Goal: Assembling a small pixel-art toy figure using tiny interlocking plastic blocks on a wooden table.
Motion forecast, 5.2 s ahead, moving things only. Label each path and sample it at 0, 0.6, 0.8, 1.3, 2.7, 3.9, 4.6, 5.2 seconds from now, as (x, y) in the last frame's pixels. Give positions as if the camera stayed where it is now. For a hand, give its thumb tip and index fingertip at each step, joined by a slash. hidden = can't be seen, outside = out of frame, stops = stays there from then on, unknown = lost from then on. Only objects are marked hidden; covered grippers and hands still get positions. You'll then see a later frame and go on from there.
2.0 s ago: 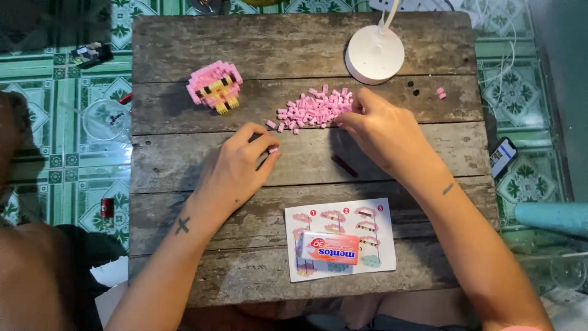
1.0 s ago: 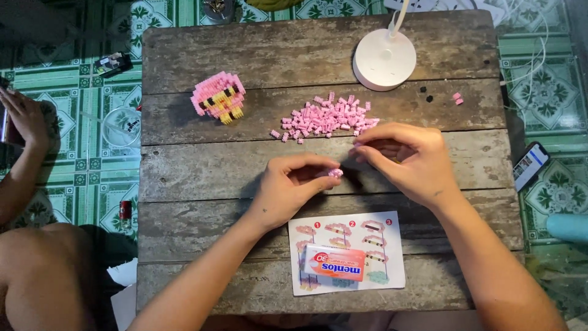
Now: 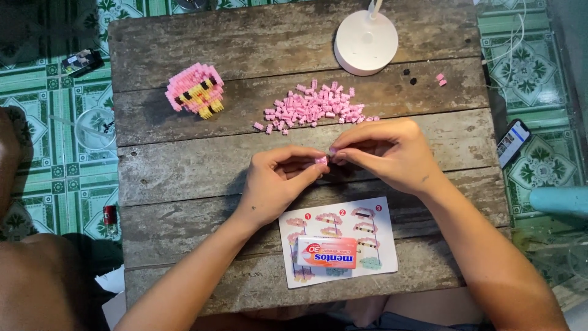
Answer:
pink block assembly: (322, 161) (322, 159) (322, 160) (323, 161) hidden (304, 167) stops
left hand: (324, 167)/(324, 153) (324, 166)/(323, 150) (324, 166)/(321, 151) (326, 165)/(324, 152) (290, 182)/(290, 173) (299, 174)/(299, 167) stops
right hand: (340, 150)/(335, 147) (336, 155)/(330, 153) (334, 159)/(329, 155) (331, 161)/(328, 152) (279, 131)/(279, 124) (321, 173)/(317, 173) (318, 172)/(316, 173) (319, 171)/(314, 169)

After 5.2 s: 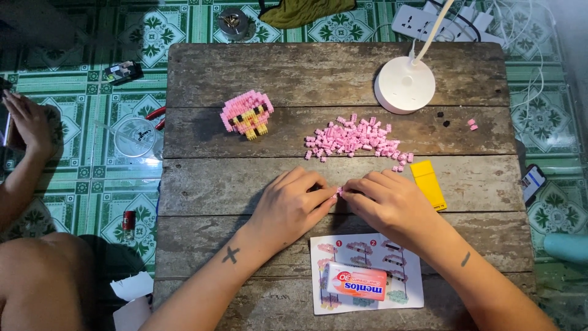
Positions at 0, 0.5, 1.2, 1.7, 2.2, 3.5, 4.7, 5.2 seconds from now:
left hand: (332, 199)/(330, 196) (334, 202)/(331, 194) (338, 209)/(336, 194) (339, 210)/(335, 193) (340, 210)/(334, 196) (324, 203)/(321, 200) (341, 209)/(331, 196) (341, 209)/(328, 193)
right hand: (350, 199)/(346, 196) (374, 152)/(375, 151) (367, 180)/(367, 181) (354, 192)/(347, 190) (349, 196)/(345, 192) (353, 201)/(348, 202) (345, 184)/(349, 181) (349, 175)/(351, 169)

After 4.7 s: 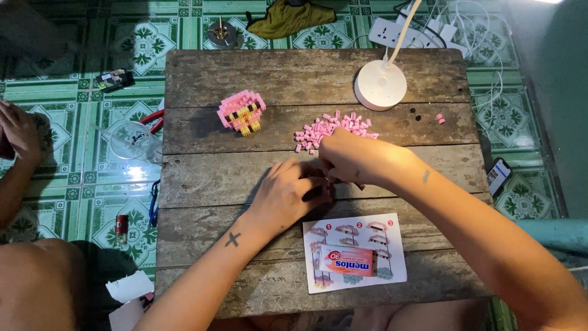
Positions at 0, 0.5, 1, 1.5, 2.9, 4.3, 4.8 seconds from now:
right hand: (333, 176)/(336, 173) (336, 167)/(338, 162) (351, 147)/(353, 142) (349, 171)/(349, 165) (336, 183)/(338, 179) stops

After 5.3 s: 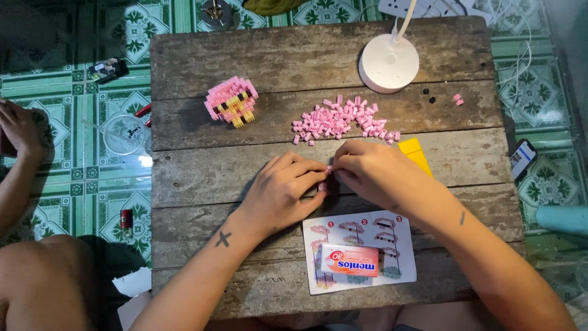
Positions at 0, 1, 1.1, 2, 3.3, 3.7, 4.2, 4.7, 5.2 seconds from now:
left hand: (323, 188)/(326, 179) (322, 191)/(318, 180) (322, 191)/(318, 181) (322, 191)/(318, 182) (320, 191)/(327, 172) (321, 190)/(327, 170) (320, 190)/(327, 172) (320, 190)/(326, 172) (322, 190)/(326, 166)
right hand: (343, 171)/(339, 167) (345, 177)/(341, 170) (342, 179)/(339, 172) (342, 181)/(340, 176) (356, 178)/(350, 175) (347, 176)/(344, 168) (343, 176)/(344, 170) (343, 176)/(342, 172) (355, 133)/(356, 128)

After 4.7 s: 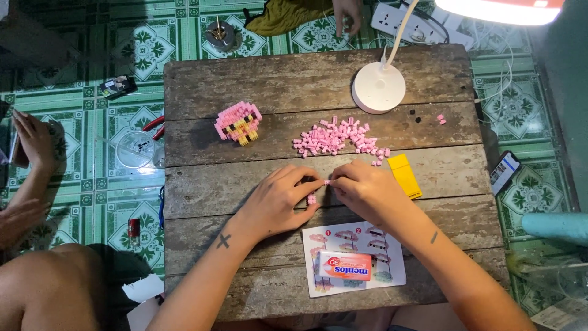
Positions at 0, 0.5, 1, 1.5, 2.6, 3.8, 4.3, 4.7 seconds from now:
pink block assembly: (312, 195) (315, 187) (315, 188) (319, 168) (319, 175) (320, 181) (325, 180) (320, 170)
tiny pink block: hidden hidden (341, 151) (338, 165) (339, 166) hidden hidden hidden
tiny pink block: hidden hidden hidden hidden hidden (355, 138) (357, 147) (346, 165)
left hand: (316, 203)/(322, 186) (318, 203)/(321, 181) (327, 187)/(330, 181) (331, 169)/(333, 157) (337, 172)/(340, 165) (322, 188)/(339, 168) (327, 181)/(333, 173) (328, 170)/(332, 162)
right hand: (337, 189)/(336, 185) (347, 150)/(349, 146) (348, 160)/(342, 145) (345, 167)/(344, 157) (340, 169)/(342, 160) (360, 142)/(353, 139) (361, 150)/(357, 144) (349, 168)/(346, 159)

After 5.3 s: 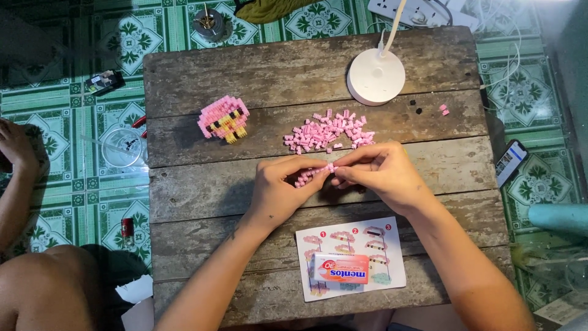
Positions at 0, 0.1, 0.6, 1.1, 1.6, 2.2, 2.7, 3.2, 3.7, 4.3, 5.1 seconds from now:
pink block assembly: (311, 174) (311, 174) (299, 161) (273, 145) (286, 178) (321, 180) (320, 179) (320, 180) (317, 179) (307, 183) (307, 183)
tiny pink block: hidden hidden hidden hidden (326, 169) (327, 177) (328, 184) (327, 183) (323, 182) hidden hidden
left hand: (326, 172)/(329, 164) (325, 172)/(329, 163) (312, 161)/(314, 150) (287, 140)/(283, 130) (301, 150)/(304, 144) (320, 172)/(319, 173) (311, 182)/(313, 179) (314, 181)/(312, 179) (314, 181)/(313, 179) (302, 153)/(307, 146) (299, 146)/(305, 142)
right hand: (337, 172)/(334, 162) (336, 173)/(334, 163) (339, 160)/(336, 152) (309, 163)/(307, 152) (330, 176)/(327, 167) (343, 187)/(337, 182) (333, 190)/(328, 189) (333, 189)/(329, 189) (331, 194)/(324, 187) (341, 149)/(340, 146) (336, 162)/(337, 155)

